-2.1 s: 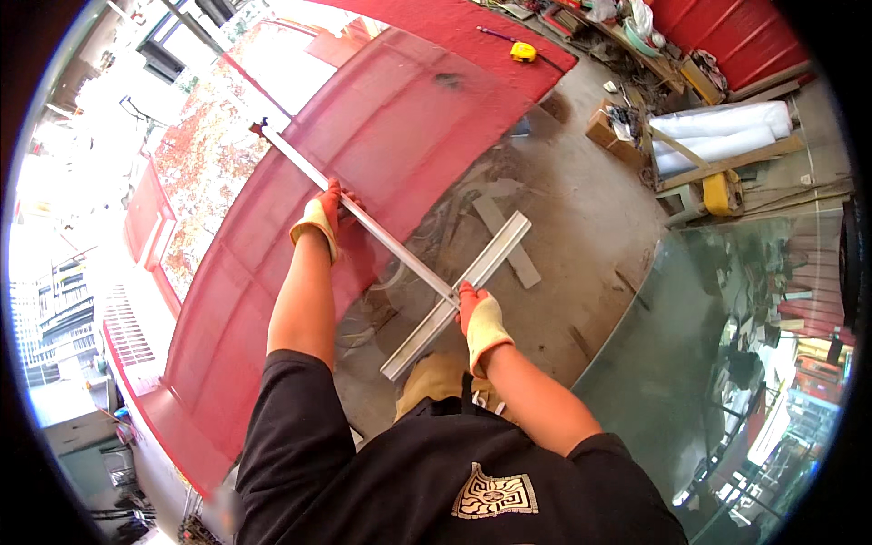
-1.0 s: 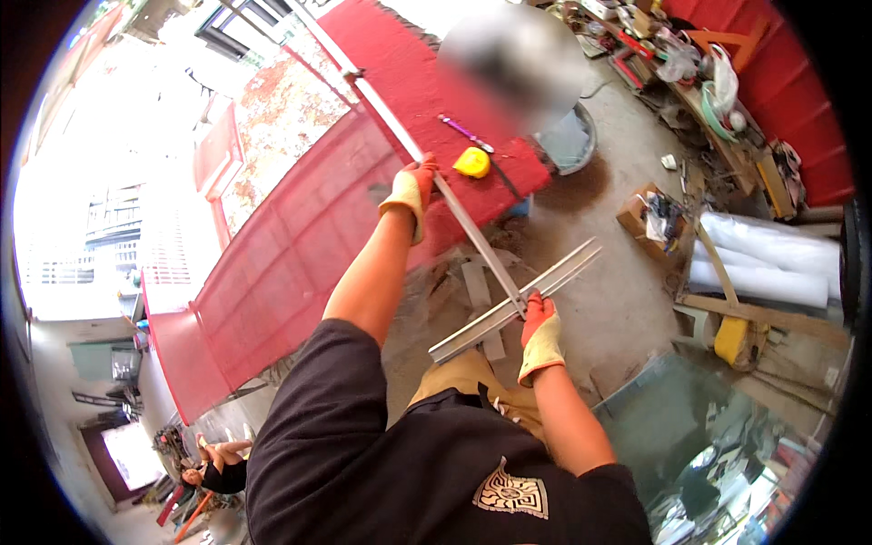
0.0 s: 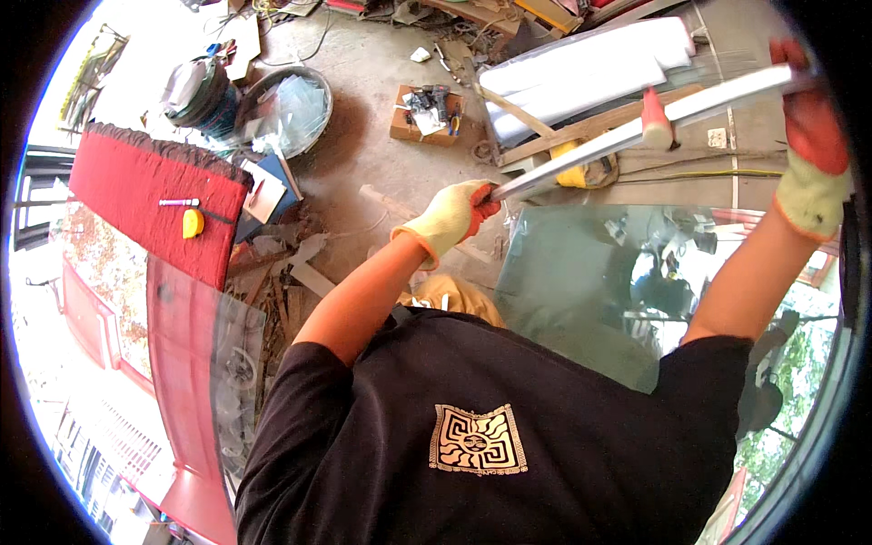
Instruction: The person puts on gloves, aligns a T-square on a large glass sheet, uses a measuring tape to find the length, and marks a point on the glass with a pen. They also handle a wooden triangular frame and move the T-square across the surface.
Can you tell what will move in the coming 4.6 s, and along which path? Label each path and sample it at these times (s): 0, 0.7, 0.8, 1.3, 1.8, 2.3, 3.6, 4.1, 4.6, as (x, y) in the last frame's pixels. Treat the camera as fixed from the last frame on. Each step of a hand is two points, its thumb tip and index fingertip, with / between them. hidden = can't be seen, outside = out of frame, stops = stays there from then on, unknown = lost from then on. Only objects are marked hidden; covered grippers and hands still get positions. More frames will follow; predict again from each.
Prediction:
aluminium T-square: (599, 146) (645, 162) (649, 164) (605, 156) (527, 175) hidden hidden (543, 286) (543, 286)
large clear glass sheet: (157, 354) (157, 354) (157, 354) (157, 354) (157, 354) (157, 354) (157, 354) (157, 354) (191, 463)
left hand: (496, 201)/(499, 194) (365, 260)/(360, 254) (362, 276)/(356, 273) (397, 280)/(386, 275) (392, 349)/(385, 343) (410, 451)/(409, 443) (295, 512)/(300, 503) (261, 525)/(257, 520) (255, 527)/(251, 519)

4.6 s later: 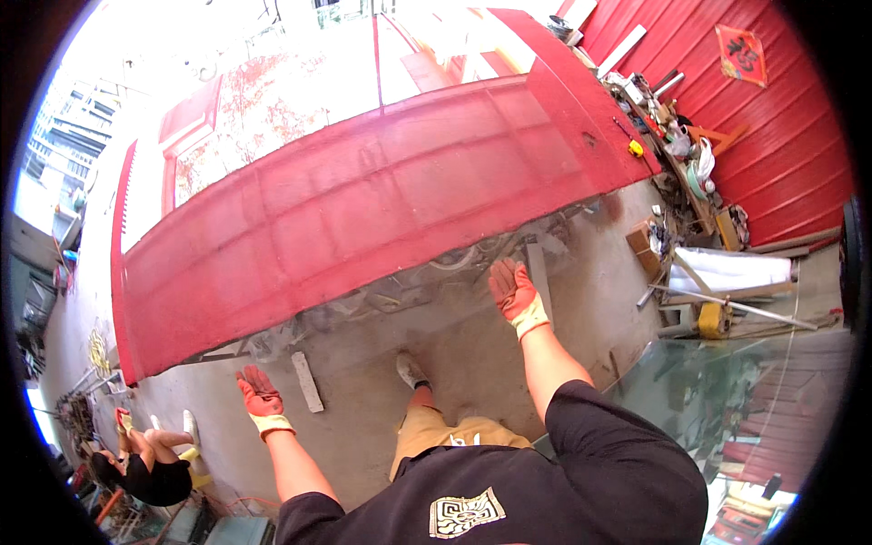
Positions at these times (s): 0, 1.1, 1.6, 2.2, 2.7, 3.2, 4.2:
large clear glass sheet: (354, 218) (408, 287) (370, 308) (343, 326) (315, 311) (400, 275) (374, 256)
left hand: (238, 382)/(238, 371) (284, 482)/(284, 470) (294, 482)/(297, 473) (304, 494)/(308, 484) (311, 499)/(315, 490) (303, 496)/(305, 486) (306, 498)/(310, 491)
right hand: (525, 265)/(508, 259) (567, 375)/(550, 366) (573, 376)/(558, 368) (580, 378)/(565, 368) (581, 384)/(564, 376) (569, 390)/(556, 384) (568, 400)/(558, 395)

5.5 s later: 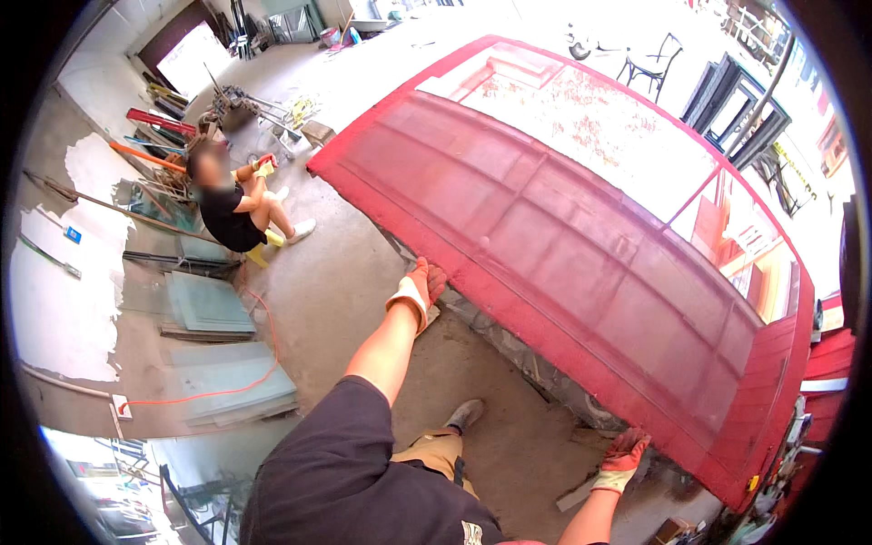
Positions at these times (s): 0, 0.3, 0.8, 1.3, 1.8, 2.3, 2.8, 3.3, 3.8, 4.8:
large clear glass sheet: (559, 225) (554, 222) (558, 222) (759, 429) stops
left hand: (421, 258)/(435, 265) (421, 261)/(435, 270) (414, 265)/(424, 280) (473, 391)/(477, 405) (538, 398)/(531, 402) (583, 460)/(576, 458) (623, 484)/(616, 480) (662, 525)/(654, 522) (672, 524)/(665, 522) outside
right hand: (647, 444)/(646, 433) (648, 443)/(646, 434) (647, 443)/(640, 433) (592, 467)/(576, 466) outside outside outside outside unknown

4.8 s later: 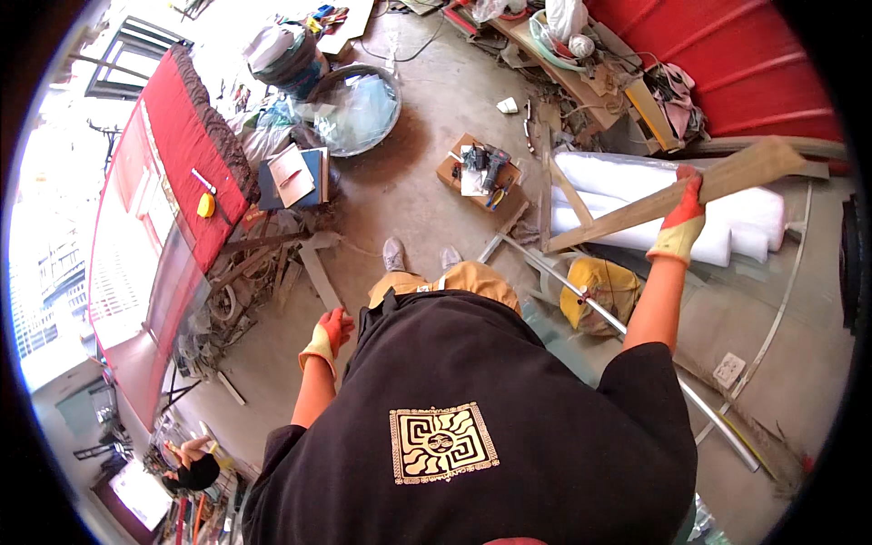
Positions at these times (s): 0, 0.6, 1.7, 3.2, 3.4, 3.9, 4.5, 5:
wooden triangular frame: (597, 226) (584, 118) (239, 387) (159, 403) (153, 393) (151, 363) (139, 351) (134, 353)
left hand: (339, 309)/(344, 311) (357, 351)/(365, 352) (256, 459)/(254, 439) (191, 462)/(194, 458) (181, 448)/(184, 445) (169, 414)/(175, 407) (161, 411)/(169, 403) (215, 408)/(219, 410)
right hand: (698, 178)/(689, 168) (741, 34)/(679, 3) (30, 248)/(40, 256) (174, 371)/(162, 353) (175, 373)/(163, 353) (172, 372)/(163, 352) (172, 373)/(163, 356) (174, 395)/(184, 394)

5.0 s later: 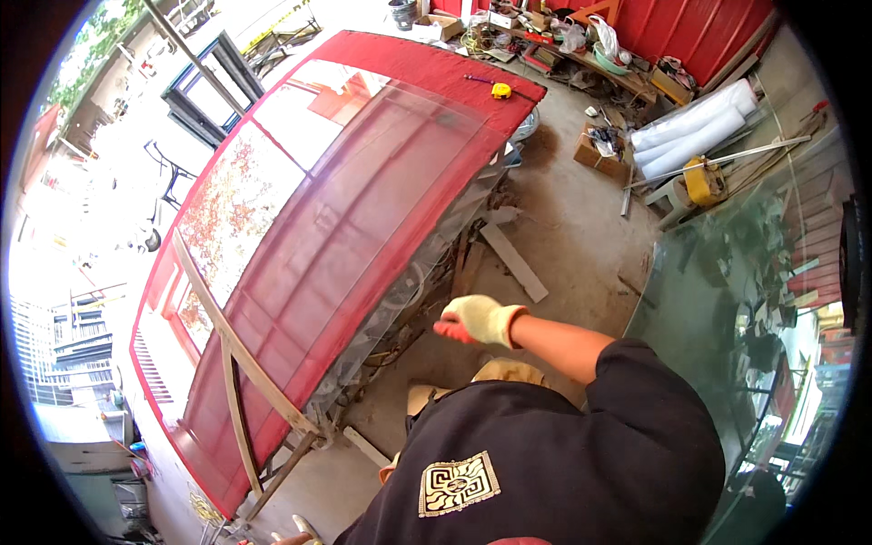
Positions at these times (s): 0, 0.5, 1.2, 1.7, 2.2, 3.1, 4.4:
left hand: (407, 436)/(406, 443) (422, 367)/(416, 368) (457, 353)/(455, 355) (505, 322)/(501, 327) (474, 259)/(472, 264) (519, 296)/(525, 303) (522, 305)/(529, 313)
right hand: (437, 326)/(452, 326) (508, 194)/(513, 196) (509, 103)/(502, 85) (501, 109)/(495, 92) (494, 83)/(502, 77) (489, 104)/(487, 92) (495, 112)/(490, 99)

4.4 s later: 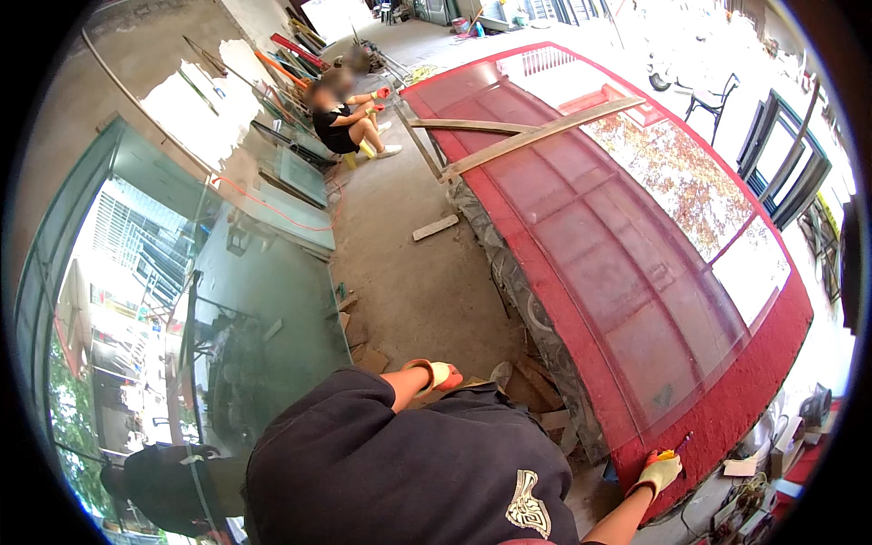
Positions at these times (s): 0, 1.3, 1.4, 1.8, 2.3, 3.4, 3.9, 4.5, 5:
purple marker pen: (684, 441) (689, 443) (687, 440) (688, 448) (535, 335) (383, 384) (384, 351) (382, 372) (389, 362)
left hand: (459, 380)/(451, 384) (455, 407)/(453, 412) (456, 416)/(454, 420) (471, 396)/(472, 401) (541, 347)/(557, 347) (391, 391)/(395, 400) (397, 357)/(399, 366) (394, 380)/(395, 388) (399, 369)/(400, 378)
right hand: (658, 455)/(674, 455) (681, 448)/(683, 457) (679, 449)/(682, 455) (693, 441)/(685, 443) (537, 362)/(540, 361) (579, 306)/(584, 309) stops

